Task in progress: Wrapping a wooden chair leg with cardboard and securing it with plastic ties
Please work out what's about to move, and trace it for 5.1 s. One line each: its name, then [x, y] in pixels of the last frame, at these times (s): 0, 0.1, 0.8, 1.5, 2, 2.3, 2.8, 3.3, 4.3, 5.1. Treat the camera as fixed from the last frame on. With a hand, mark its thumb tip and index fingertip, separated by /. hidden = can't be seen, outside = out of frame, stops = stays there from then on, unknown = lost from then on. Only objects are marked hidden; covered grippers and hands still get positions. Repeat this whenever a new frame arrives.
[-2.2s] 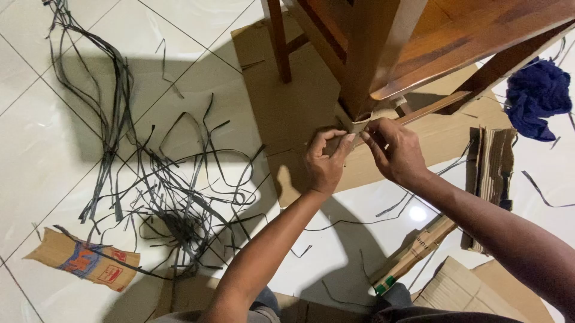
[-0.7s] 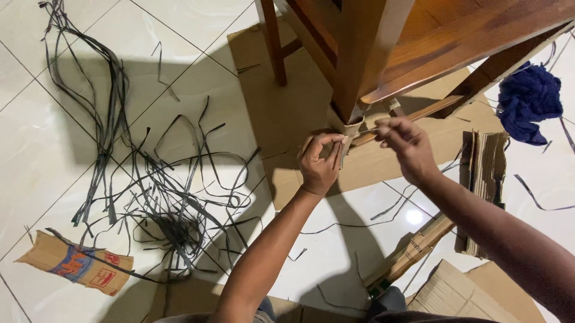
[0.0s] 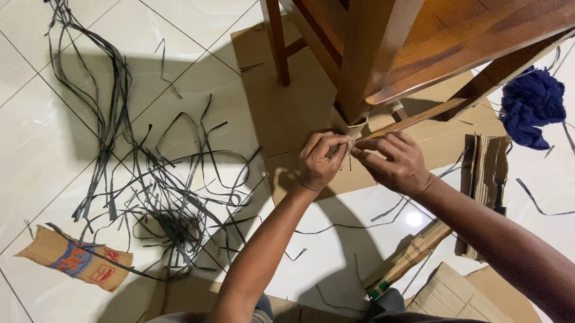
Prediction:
right hand: [360, 152]/[361, 154] [360, 156]/[362, 157] [362, 162]/[357, 161] [366, 144]/[366, 140] [361, 154]/[363, 161] [364, 156]/[365, 160] [362, 163]/[362, 162] [361, 164]/[363, 165] [367, 138]/[374, 132] [366, 135]/[364, 133]

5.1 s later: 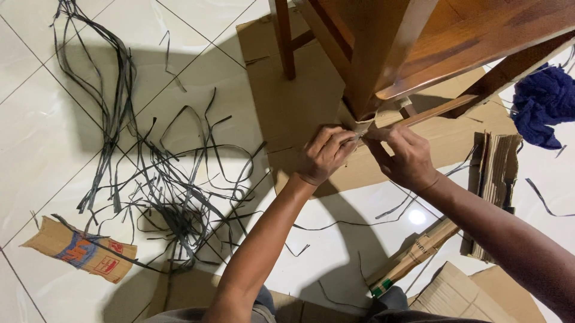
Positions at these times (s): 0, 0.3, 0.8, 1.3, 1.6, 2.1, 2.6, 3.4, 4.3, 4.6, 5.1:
left hand: [353, 133]/[352, 136] [354, 133]/[349, 138] [353, 136]/[354, 136] [351, 140]/[346, 138] [352, 143]/[352, 139] [346, 137]/[349, 134] [343, 134]/[342, 135] [337, 133]/[333, 139] [361, 144]/[333, 120] [367, 142]/[340, 113] [356, 146]/[333, 155]
right hand: [369, 136]/[367, 134] [367, 141]/[368, 139] [368, 138]/[363, 135] [365, 140]/[364, 139] [361, 144]/[361, 144] [358, 145]/[363, 141] [370, 141]/[372, 143] [364, 154]/[368, 155] [389, 133]/[388, 131] [356, 151]/[363, 137] [353, 145]/[363, 147]

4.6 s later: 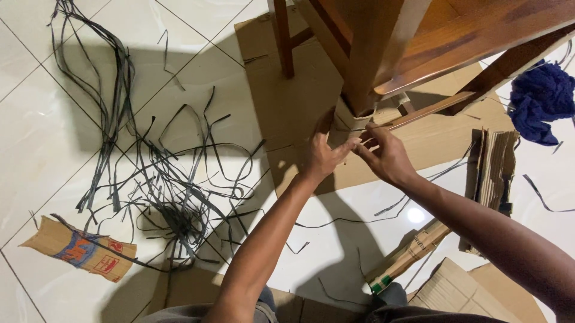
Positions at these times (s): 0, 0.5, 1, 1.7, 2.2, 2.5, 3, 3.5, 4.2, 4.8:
black plastic tie: [358, 130] [359, 136] [376, 151] stops
black plastic tie: hidden hidden hidden hidden hidden hidden [167, 199] [173, 202] [232, 165] [314, 168]
left hand: [366, 139]/[339, 110] [356, 143]/[332, 152] [302, 159]/[297, 146] [233, 215]/[234, 206] [213, 212]/[214, 205] [192, 222]/[194, 215] [171, 207]/[172, 209] [175, 207]/[173, 213] [223, 147]/[223, 148] [291, 151]/[292, 150]
right hand: [355, 148]/[362, 134] [352, 142]/[362, 143] [362, 183]/[362, 174] [319, 217]/[323, 211] [296, 223]/[291, 214] [295, 231]/[281, 217] [296, 229]/[282, 216] [296, 230]/[281, 218] [266, 183]/[269, 187] [330, 180]/[329, 189]

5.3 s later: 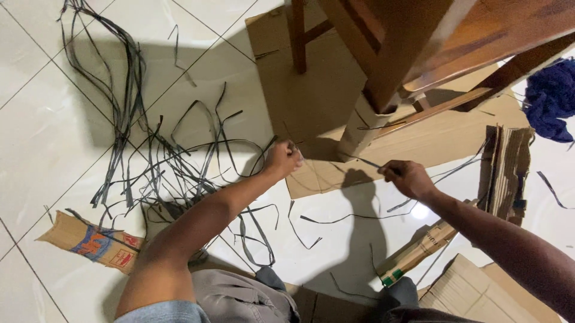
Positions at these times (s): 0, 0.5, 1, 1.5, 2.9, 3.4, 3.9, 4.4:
black plastic tie: [347, 157] [378, 132] [392, 115] [370, 150] [348, 142] [347, 142] [348, 147] [353, 146]
left hand: [296, 153]/[293, 152] [363, 151]/[346, 122] [364, 134]/[351, 112] [353, 149]/[362, 145] [335, 140]/[347, 127] [339, 141]/[331, 144] [341, 145]/[337, 156] [346, 143]/[339, 157]
right hand: [383, 173]/[380, 174] [399, 129]/[394, 127] [412, 114]/[405, 112] [374, 139]/[374, 146] [349, 149]/[376, 160] [353, 147]/[364, 143] [353, 145]/[370, 142] [356, 143]/[370, 145]

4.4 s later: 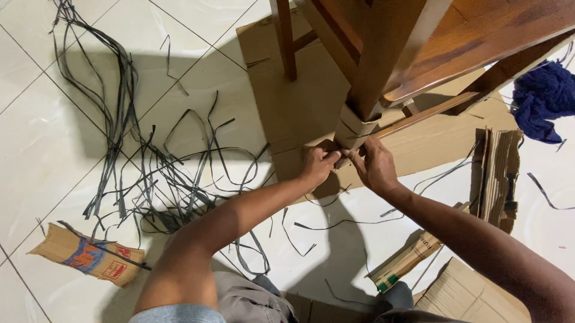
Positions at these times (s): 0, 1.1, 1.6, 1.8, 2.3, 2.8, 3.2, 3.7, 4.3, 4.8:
left hand: [337, 151]/[330, 166] [350, 156]/[343, 158] [345, 167]/[342, 166] [347, 169]/[346, 167] [341, 173]/[343, 170] [343, 168]/[342, 160] [342, 162]/[341, 161] [341, 161]/[341, 163] [342, 150]/[340, 157] [367, 138]/[358, 132]
right hand: [346, 151]/[360, 153] [344, 184]/[343, 179] [354, 167]/[355, 169] [348, 158]/[349, 157] [341, 158]/[341, 151] [347, 158]/[347, 155] [350, 163]/[351, 162] [354, 165]/[352, 158] [348, 158]/[351, 158] [352, 159]/[358, 163]

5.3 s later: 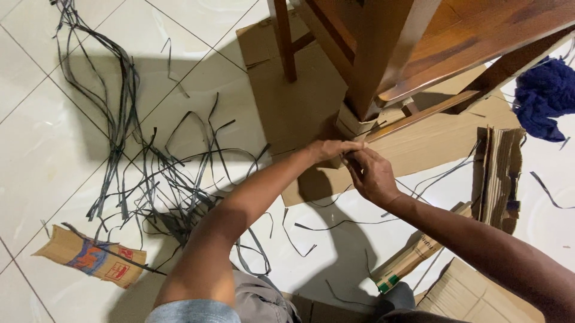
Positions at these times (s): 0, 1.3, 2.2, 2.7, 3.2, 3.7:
black plastic tie: [346, 156] [353, 154] [353, 154] [353, 153] [353, 156] [350, 145]
left hand: [369, 145]/[358, 131] [348, 151]/[348, 154] [353, 151]/[350, 153] [353, 152]/[350, 154] [349, 161]/[349, 160] [328, 148]/[328, 148]
right hand: [347, 162]/[351, 163] [355, 160]/[358, 161] [357, 158]/[374, 156] [358, 159]/[358, 155] [359, 162]/[359, 159] [372, 146]/[374, 146]

